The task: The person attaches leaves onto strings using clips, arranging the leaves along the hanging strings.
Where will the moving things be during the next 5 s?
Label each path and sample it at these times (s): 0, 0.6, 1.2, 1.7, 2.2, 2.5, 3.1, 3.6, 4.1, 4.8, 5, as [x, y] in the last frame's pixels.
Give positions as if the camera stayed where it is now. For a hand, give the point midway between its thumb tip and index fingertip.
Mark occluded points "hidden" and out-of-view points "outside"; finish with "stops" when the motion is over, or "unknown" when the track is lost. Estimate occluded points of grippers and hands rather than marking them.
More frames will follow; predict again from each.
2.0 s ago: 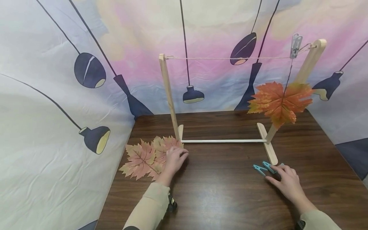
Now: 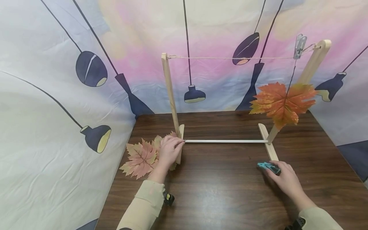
orange maple leaf with pale back: [171, 142] [174, 146] [179, 156] [184, 153] [193, 144] [193, 132] [211, 137] [213, 138] [213, 129] [222, 125] [225, 126]
turquoise clothespin: [264, 165] [264, 163] [261, 160] [260, 156] [257, 155] [258, 151] [260, 141] [265, 130] [268, 123] [272, 112] [275, 108]
left hand: [180, 143] [183, 141] [188, 134] [192, 131] [193, 125] [194, 120] [201, 119] [209, 117] [215, 113] [220, 105] [223, 103]
right hand: [265, 166] [264, 162] [260, 160] [259, 156] [256, 154] [256, 151] [259, 141] [265, 128] [268, 120] [273, 107] [276, 102]

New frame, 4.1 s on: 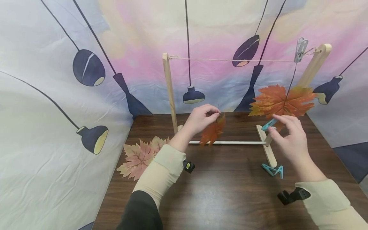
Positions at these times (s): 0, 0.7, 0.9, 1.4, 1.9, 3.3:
orange maple leaf with pale back: [213, 131] [222, 126] [225, 127] [237, 123] [241, 122] [247, 109]
turquoise clothespin: [269, 125] [273, 115] [276, 111] [286, 96] [286, 84] [292, 52]
left hand: [215, 115] [221, 107] [223, 105] [233, 98] [241, 97] [257, 80]
right hand: [268, 122] [274, 109] [276, 105] [292, 84] [291, 70] [297, 36]

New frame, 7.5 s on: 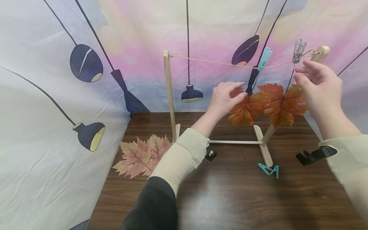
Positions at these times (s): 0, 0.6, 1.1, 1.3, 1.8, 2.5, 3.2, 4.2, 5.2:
left hand: [241, 88] [229, 97] [221, 105] [219, 108] [217, 114] [202, 130] [189, 142] [170, 163] [161, 174]
right hand: [295, 68] [286, 92] [280, 103] [278, 107] [276, 115] [275, 132] [272, 150] [268, 166] [264, 174]

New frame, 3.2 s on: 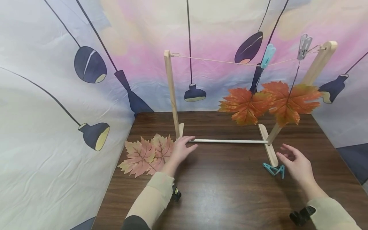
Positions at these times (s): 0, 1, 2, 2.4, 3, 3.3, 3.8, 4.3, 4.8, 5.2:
left hand: [192, 142] [174, 163] [165, 174] [168, 171] [166, 161] unknown
right hand: [277, 149] [274, 166] [269, 174] [267, 174] [268, 174] [269, 175] [273, 176] [270, 173] [272, 174] [274, 171]

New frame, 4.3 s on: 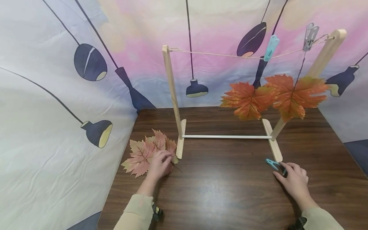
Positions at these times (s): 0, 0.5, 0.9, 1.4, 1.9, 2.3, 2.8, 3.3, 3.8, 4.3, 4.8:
orange maple leaf with pale back: [142, 156] [142, 157] [141, 158] [147, 155] [158, 147] [164, 144] [179, 142] [190, 137] [194, 133] [197, 129] [200, 129]
turquoise clothespin: [273, 164] [274, 164] [275, 165] [278, 165] [281, 163] [282, 159] [280, 152] [276, 144] [272, 138] [270, 131] [274, 119]
left hand: [167, 157] [165, 153] [159, 149] [153, 142] [150, 137] [154, 135] [162, 131] [175, 123] [182, 115] [185, 108] [191, 102]
right hand: [274, 169] [276, 170] [278, 167] [280, 165] [283, 162] [283, 157] [282, 150] [278, 144] [275, 137] [274, 128] [279, 115]

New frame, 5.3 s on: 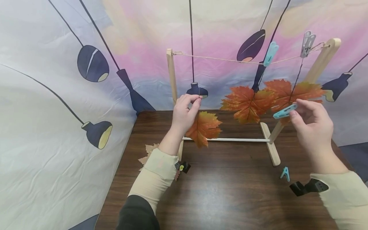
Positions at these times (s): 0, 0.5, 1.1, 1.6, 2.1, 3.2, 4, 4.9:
orange maple leaf with pale back: [204, 128] [207, 126] [211, 119] [216, 115] [221, 107] [229, 106] [228, 105] [230, 102]
turquoise clothespin: [285, 112] [275, 95] [267, 80] [263, 68] [258, 57] [247, 49] [239, 55] [238, 58]
left hand: [196, 98] [200, 95] [206, 89] [210, 83] [215, 76] [229, 72] stops
right hand: [291, 106] [281, 87] [270, 69] [268, 57] [262, 44] [250, 34] [239, 44] [238, 45]

